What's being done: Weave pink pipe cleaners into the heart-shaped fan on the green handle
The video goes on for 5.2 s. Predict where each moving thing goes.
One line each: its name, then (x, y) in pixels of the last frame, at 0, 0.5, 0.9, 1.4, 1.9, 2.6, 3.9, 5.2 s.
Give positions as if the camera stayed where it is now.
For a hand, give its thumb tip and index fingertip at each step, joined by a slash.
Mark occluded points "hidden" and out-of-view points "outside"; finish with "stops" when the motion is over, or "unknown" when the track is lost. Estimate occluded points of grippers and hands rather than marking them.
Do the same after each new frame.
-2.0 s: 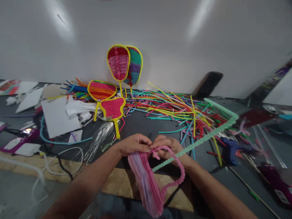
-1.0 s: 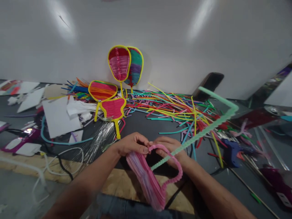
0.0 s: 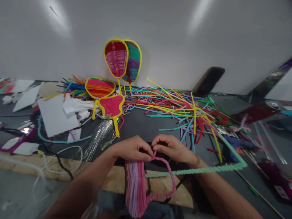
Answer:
pink heart-shaped pipe cleaner fan with green handle: (145, 178) (151, 160) (151, 163) (151, 162) (149, 168) (148, 169) (149, 170) (147, 166)
left hand: (150, 160)/(153, 162) (151, 141)/(150, 144) (151, 144)/(150, 146) (151, 140)/(151, 144) (151, 146)/(150, 150) (154, 147)/(152, 151) (153, 149)/(148, 153) (152, 145)/(150, 147)
right hand: (153, 149)/(153, 150) (157, 141)/(153, 137) (156, 145)/(152, 140) (157, 144)/(153, 143) (157, 148)/(156, 147) (154, 143)/(152, 140) (154, 151)/(153, 145) (153, 142)/(153, 142)

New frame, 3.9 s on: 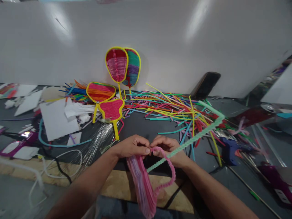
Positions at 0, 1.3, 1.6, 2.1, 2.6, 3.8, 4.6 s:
pink heart-shaped pipe cleaner fan with green handle: (148, 173) (146, 170) (145, 166) (144, 156) (150, 119) (140, 128) (145, 133)
left hand: (152, 152)/(147, 157) (151, 148)/(149, 151) (149, 148)/(148, 151) (133, 120)/(136, 120) (140, 143)/(148, 124) (145, 128)/(150, 131) (147, 135)/(149, 140)
right hand: (153, 154)/(152, 148) (152, 145)/(152, 146) (156, 141)/(154, 141) (159, 141)/(160, 148) (163, 130)/(162, 134) (155, 140)/(155, 145) (158, 135)/(155, 135)

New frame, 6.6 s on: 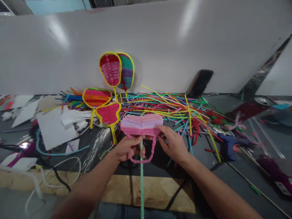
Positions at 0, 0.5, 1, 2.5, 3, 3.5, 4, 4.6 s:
pink heart-shaped pipe cleaner fan with green handle: (142, 135) (142, 136) (142, 137) (144, 137) (145, 137) (152, 131) (147, 134) (148, 138)
left hand: (143, 137)/(146, 139) (143, 138)/(145, 139) (144, 139)/(147, 140) (143, 134)/(143, 135) (145, 137)/(146, 135) (139, 131)/(139, 133) (142, 132)/(142, 135) (147, 137)/(148, 135)
right hand: (159, 136)/(155, 128) (160, 138)/(153, 130) (161, 138)/(154, 133) (157, 135)/(156, 141) (156, 138)/(154, 139) (161, 132)/(161, 134) (157, 136)/(156, 138) (152, 139)/(152, 140)

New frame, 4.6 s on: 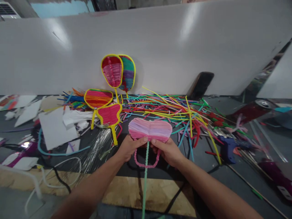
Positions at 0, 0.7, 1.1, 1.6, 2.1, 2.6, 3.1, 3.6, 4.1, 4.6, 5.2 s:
pink heart-shaped pipe cleaner fan with green handle: (149, 139) (149, 139) (149, 139) (147, 138) (146, 138) (142, 135) (142, 136) (143, 136) (147, 135) (149, 134) (150, 134)
left hand: (148, 138)/(149, 136) (150, 142)/(151, 137) (150, 143)/(150, 140) (148, 139)/(148, 135) (148, 139)/(146, 134) (142, 134)/(142, 127) (143, 135)/(141, 131) (144, 135)/(142, 132) (140, 130)/(140, 129) (136, 127)/(137, 123) (141, 133)/(139, 122)
right hand: (153, 140)/(152, 141) (152, 142)/(152, 141) (152, 140)/(151, 141) (146, 152)/(144, 156) (144, 153)/(147, 159) (156, 137)/(156, 140) (154, 141)/(151, 138) (157, 135)/(154, 139) (163, 129)/(163, 135) (166, 127)/(164, 133) (161, 133)/(162, 125)

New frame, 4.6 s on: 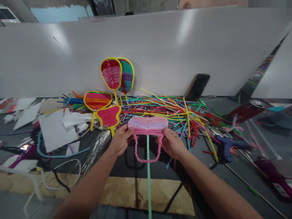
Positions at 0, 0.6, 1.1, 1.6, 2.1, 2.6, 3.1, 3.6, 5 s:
pink heart-shaped pipe cleaner fan with green handle: (148, 135) (149, 134) (149, 138) (149, 139) (146, 136) (147, 139) (146, 138) (147, 139) (141, 135)
left hand: (135, 127)/(136, 124) (140, 134)/(138, 123) (145, 137)/(142, 125) (146, 137)/(143, 127) (142, 134)/(140, 124) (145, 136)/(144, 129) (146, 138)/(148, 132) (148, 140)/(149, 135) (143, 135)/(140, 127)
right hand: (164, 128)/(163, 133) (159, 133)/(160, 126) (153, 138)/(153, 138) (152, 139)/(152, 139) (156, 135)/(154, 136) (153, 138)/(153, 139) (153, 138)/(152, 137) (153, 139)/(151, 140) (157, 134)/(156, 135)

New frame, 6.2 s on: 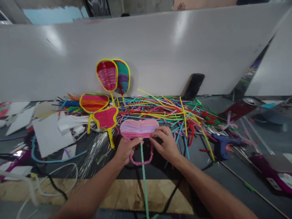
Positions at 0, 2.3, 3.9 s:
pink heart-shaped pipe cleaner fan with green handle: (141, 138) (141, 155) (139, 153)
left hand: (142, 137)/(140, 131) (124, 149)/(128, 139) (123, 183)/(128, 172)
right hand: (153, 137)/(153, 135) (162, 131)/(158, 133) (170, 101)/(171, 102)

